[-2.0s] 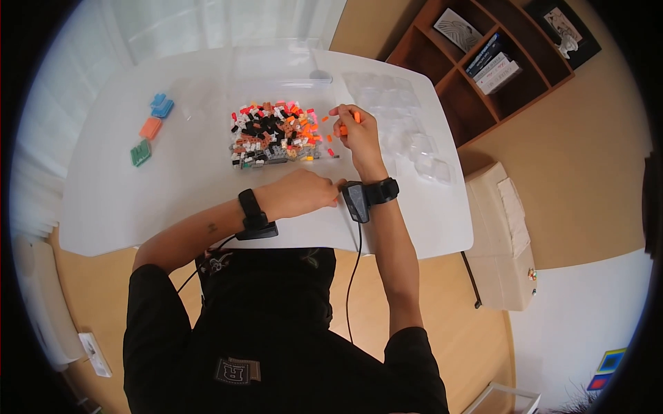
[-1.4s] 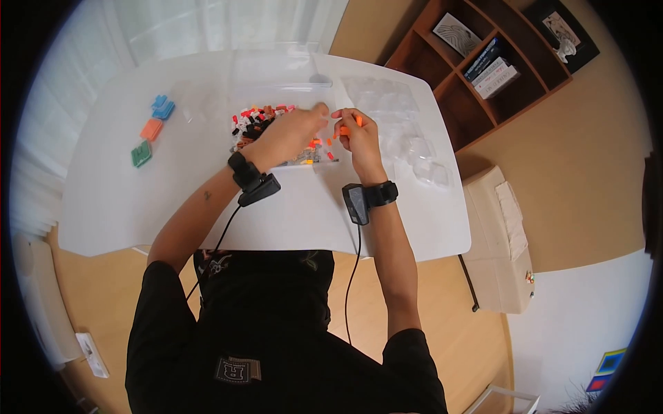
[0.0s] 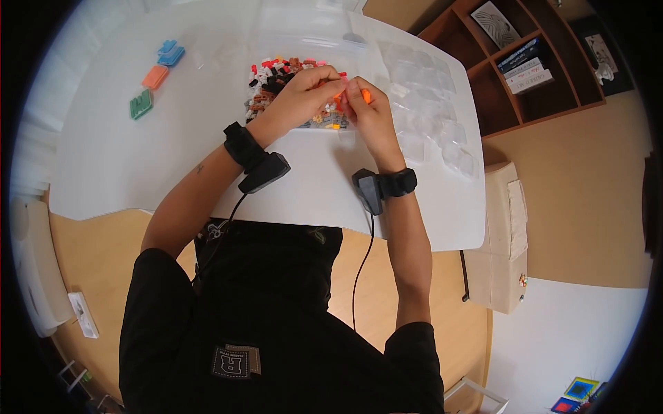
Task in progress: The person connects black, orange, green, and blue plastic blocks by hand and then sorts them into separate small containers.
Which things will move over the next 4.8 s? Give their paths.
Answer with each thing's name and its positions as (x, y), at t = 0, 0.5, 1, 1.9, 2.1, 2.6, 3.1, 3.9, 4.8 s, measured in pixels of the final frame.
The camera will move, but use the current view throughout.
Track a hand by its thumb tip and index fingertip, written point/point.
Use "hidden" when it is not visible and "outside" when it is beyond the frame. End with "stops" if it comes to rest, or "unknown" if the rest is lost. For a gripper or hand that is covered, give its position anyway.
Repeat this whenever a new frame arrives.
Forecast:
orange block piece: (339, 96) (336, 94) (341, 81) (341, 78) (340, 77) (341, 78) (342, 79) (346, 89) hidden
left hand: (345, 84)/(344, 92) (342, 83)/(341, 92) (343, 81)/(343, 87) (340, 83)/(344, 81) (339, 81)/(343, 80) (338, 80)/(342, 82) (336, 80)/(343, 79) (343, 88)/(343, 89) (343, 88)/(337, 100)
right hand: (350, 80)/(343, 102) (352, 79)/(341, 100) (374, 77)/(361, 92) (364, 79)/(351, 95) (366, 78)/(352, 94) (380, 80)/(359, 82) (378, 80)/(358, 82) (360, 77)/(346, 97) (348, 82)/(341, 103)

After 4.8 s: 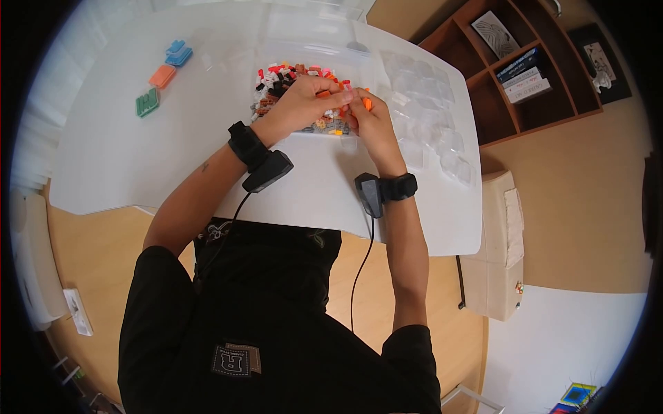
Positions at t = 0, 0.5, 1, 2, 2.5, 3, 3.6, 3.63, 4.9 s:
bunch of orange blocks: (367, 105) (371, 104) (369, 106) (382, 103) (357, 105) (373, 102) (371, 104) (370, 104) (358, 105)
left hand: (347, 95)/(341, 106) (350, 98)/(344, 107) (349, 100)/(341, 110) (338, 71)/(341, 77) (350, 86)/(346, 96) (343, 89)/(339, 103) (347, 86)/(340, 103) (347, 87)/(341, 104) (353, 85)/(352, 101)
right hand: (352, 89)/(345, 110) (355, 89)/(347, 107) (353, 89)/(344, 112) (372, 85)/(356, 92) (339, 100)/(335, 116) (358, 89)/(352, 107) (355, 88)/(350, 106) (354, 89)/(349, 106) (340, 99)/(331, 108)

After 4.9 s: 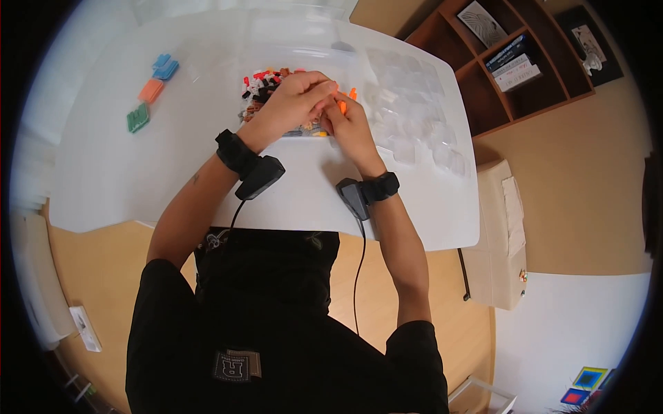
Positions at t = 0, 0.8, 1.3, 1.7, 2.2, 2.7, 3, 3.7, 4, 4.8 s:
bunch of orange blocks: (344, 106) (357, 102) (356, 104) (358, 104) (352, 107) (354, 107) (368, 101) (353, 112) (344, 110) (339, 103)
left hand: (336, 86)/(336, 102) (321, 98)/(325, 92) (327, 110)/(324, 112) (328, 103)/(333, 109) (329, 102)/(328, 107) (326, 96)/(331, 103) (315, 90)/(319, 92) (346, 116)/(341, 106) (342, 121)/(337, 104) (342, 118)/(346, 122)
right hand: (325, 100)/(317, 110) (335, 93)/(331, 98) (329, 98)/(333, 100) (333, 96)/(331, 98) (330, 96)/(335, 98) (334, 95)/(334, 98) (352, 89)/(348, 87) (366, 81)/(339, 87) (355, 83)/(333, 85) (364, 86)/(330, 81)

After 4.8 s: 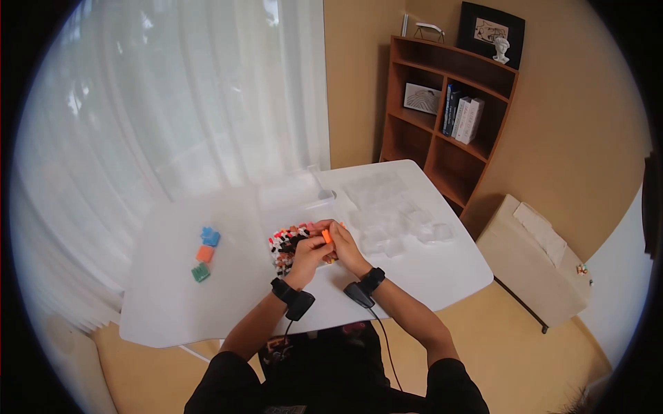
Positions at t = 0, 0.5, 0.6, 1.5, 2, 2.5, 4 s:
bunch of orange blocks: (326, 237) (321, 239) (316, 240) (312, 265) (305, 257) stops
left hand: (332, 245)/(336, 247) (324, 245)/(328, 248) (318, 246)/(324, 247) (312, 259)/(314, 265) (314, 259)/(317, 260) (312, 255)/(315, 256) (312, 258)/(315, 262)
right hand: (335, 221)/(316, 225) (325, 238)/(321, 234) (325, 238)/(321, 233) (315, 256)/(316, 253) (316, 253)/(316, 253) (322, 247)/(319, 245) (318, 259)/(316, 254)

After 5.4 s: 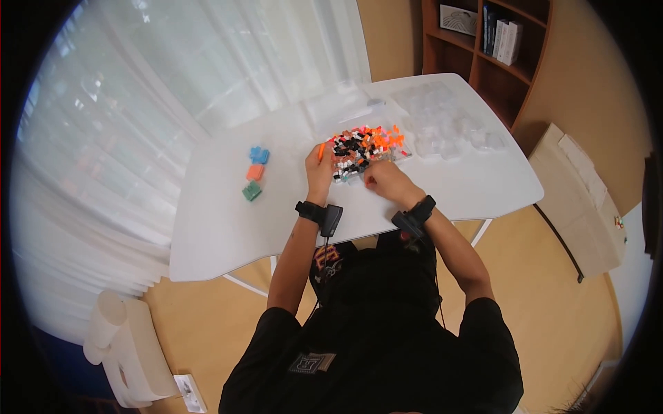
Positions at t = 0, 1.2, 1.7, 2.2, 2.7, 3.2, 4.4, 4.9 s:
bunch of orange blocks: (321, 151) (348, 146) stops
left hand: (328, 144)/(336, 145) (349, 152)/(349, 137) stops
right hand: (370, 186)/(369, 183) (354, 151)/(353, 140) (353, 148)/(351, 140) (355, 145)/(353, 143) (359, 142)/(358, 138) (352, 148)/(351, 140) stops

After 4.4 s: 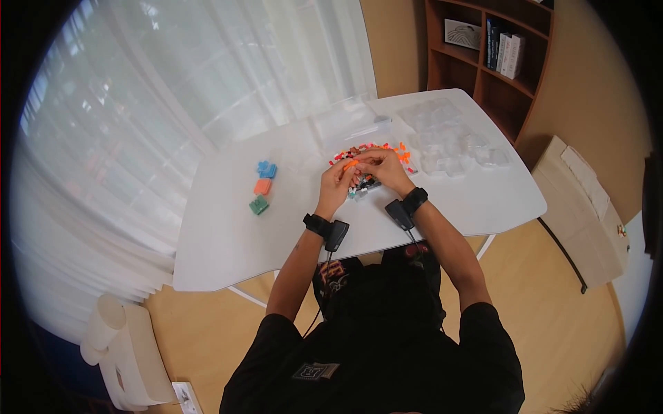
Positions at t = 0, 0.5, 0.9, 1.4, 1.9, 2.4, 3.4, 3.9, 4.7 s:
right hand: (358, 165)/(356, 159) (359, 164)/(358, 158) (358, 166)/(358, 161) (357, 165)/(357, 160) (357, 166)/(357, 162) (357, 162)/(357, 156) (356, 164)/(355, 161) (357, 163)/(355, 162) (371, 151)/(369, 144)

